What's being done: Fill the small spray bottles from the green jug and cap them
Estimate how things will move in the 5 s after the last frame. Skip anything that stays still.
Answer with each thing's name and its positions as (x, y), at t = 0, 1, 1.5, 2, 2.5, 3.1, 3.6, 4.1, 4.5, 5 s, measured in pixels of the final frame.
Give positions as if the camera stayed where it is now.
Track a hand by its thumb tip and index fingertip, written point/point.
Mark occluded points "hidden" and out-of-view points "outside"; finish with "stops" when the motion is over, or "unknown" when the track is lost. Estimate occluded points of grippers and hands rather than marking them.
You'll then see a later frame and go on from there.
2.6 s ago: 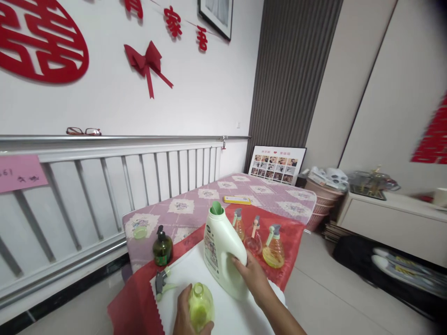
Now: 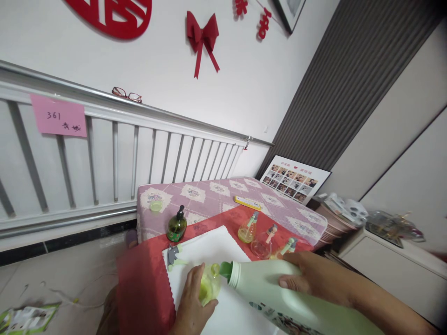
right hand: (278, 278)/(287, 280) (276, 275)/(283, 279) (276, 274)/(282, 274) stops

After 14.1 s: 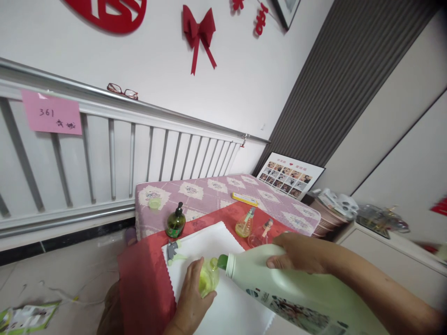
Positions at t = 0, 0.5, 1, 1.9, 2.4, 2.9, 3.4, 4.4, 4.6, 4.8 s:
pale green detergent jug: (290, 288) (270, 262) (259, 246) (255, 248) stops
left hand: (207, 293)/(200, 260) (206, 291)/(196, 259) (204, 292)/(194, 260) (197, 305)/(183, 261) (171, 260)/(166, 243) (172, 258)/(173, 243) (173, 257)/(174, 238) (173, 259)/(170, 241) (177, 259)/(173, 238) (179, 257)/(177, 234)

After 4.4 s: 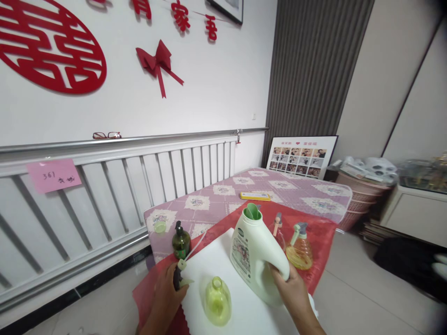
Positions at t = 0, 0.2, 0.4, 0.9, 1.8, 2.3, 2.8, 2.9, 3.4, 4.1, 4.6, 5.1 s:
small yellow-green bottle: (217, 301) (217, 301) (217, 301) (217, 301) (217, 301) (217, 301) (217, 298) (218, 298) (227, 308) (228, 311) (228, 313) (228, 315)
grey and green trigger spray head: (180, 275) (181, 273) (182, 269) (186, 272) (218, 276) (253, 234) (228, 241) (224, 245) (229, 269) (233, 271) (229, 280) (228, 284)
left hand: (181, 284)/(177, 264) (184, 284)/(177, 261) (184, 281)/(178, 256) (179, 283)/(181, 256) (212, 280)/(224, 273) (202, 302)/(194, 265) (220, 316)/(207, 277) (219, 320)/(208, 279) (228, 327)/(216, 284) (227, 330)/(217, 286) (228, 333)/(219, 288) (228, 332)/(220, 291)
right hand: (272, 265)/(272, 259) (271, 264)/(272, 259) (271, 264)/(272, 259) (285, 270)/(289, 260) (227, 296)/(222, 290) (248, 247)/(249, 241) (227, 254)/(227, 245) (223, 258)/(224, 253) (227, 282)/(230, 284) (227, 284)/(232, 280) (225, 292)/(225, 283) (224, 296)/(222, 286)

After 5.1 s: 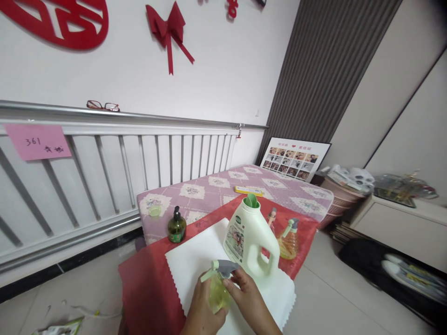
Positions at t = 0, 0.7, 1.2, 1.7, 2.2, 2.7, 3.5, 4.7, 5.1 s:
small yellow-green bottle: (218, 294) (217, 295) (216, 299) (223, 301) (228, 298) (227, 294) (227, 293) (218, 291) (221, 293)
left hand: (219, 308)/(212, 274) (216, 310)/(209, 272) (213, 312)/(206, 271) (220, 281)/(218, 272) (222, 280)/(220, 276) (219, 279)/(215, 276) (222, 282)/(222, 279) stops
right hand: (222, 278)/(218, 269) (222, 283)/(217, 275) (221, 285)/(225, 281) (224, 288)/(223, 280) (226, 289)/(219, 275) (227, 290)/(218, 276) (228, 290)/(218, 276) (225, 283)/(216, 270) (226, 285)/(218, 268)

